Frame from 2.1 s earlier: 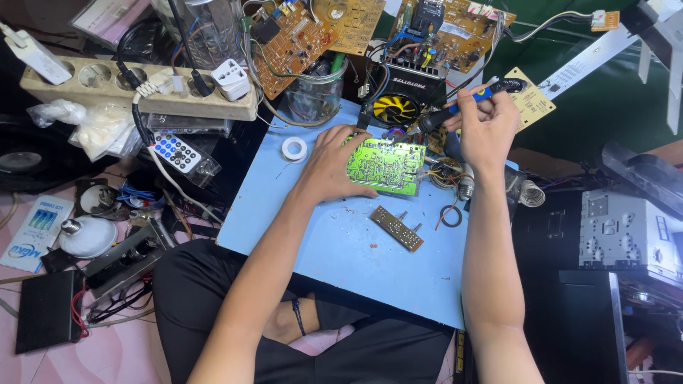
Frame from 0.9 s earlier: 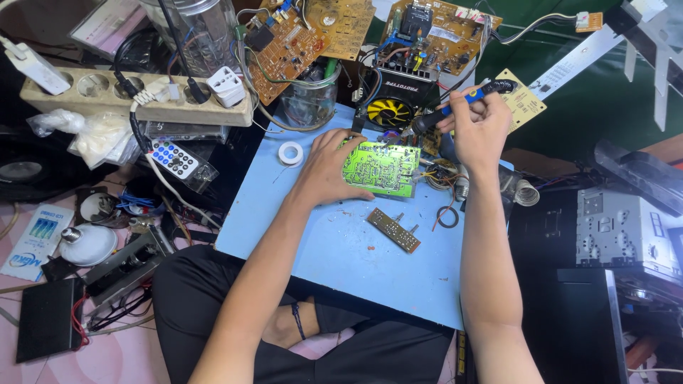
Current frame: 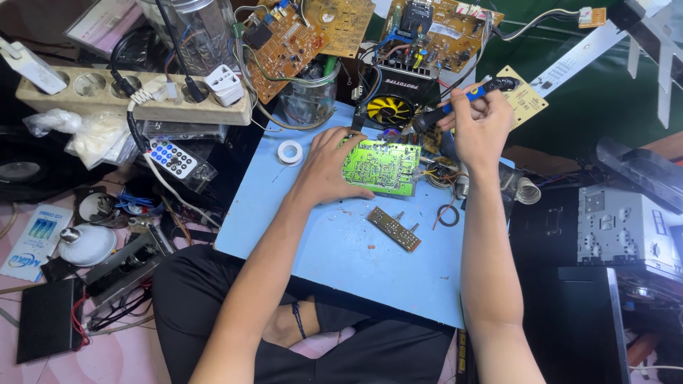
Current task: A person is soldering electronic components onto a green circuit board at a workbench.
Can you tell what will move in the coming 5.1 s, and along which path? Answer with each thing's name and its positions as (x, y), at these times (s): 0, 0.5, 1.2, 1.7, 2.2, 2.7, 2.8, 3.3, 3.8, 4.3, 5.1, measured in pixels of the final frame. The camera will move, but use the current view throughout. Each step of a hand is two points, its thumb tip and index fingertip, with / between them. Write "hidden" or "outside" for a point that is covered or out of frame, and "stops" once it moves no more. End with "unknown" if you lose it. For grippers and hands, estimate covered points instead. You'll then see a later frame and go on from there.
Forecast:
right hand: (457, 92)/(458, 96) (460, 93)/(460, 97) (459, 93)/(460, 97) (461, 92)/(461, 94) (459, 94)/(461, 98) (455, 93)/(461, 99) (451, 92)/(461, 102) (437, 96)/(452, 107) (434, 94)/(449, 109) (444, 88)/(452, 107) (450, 87)/(455, 107)

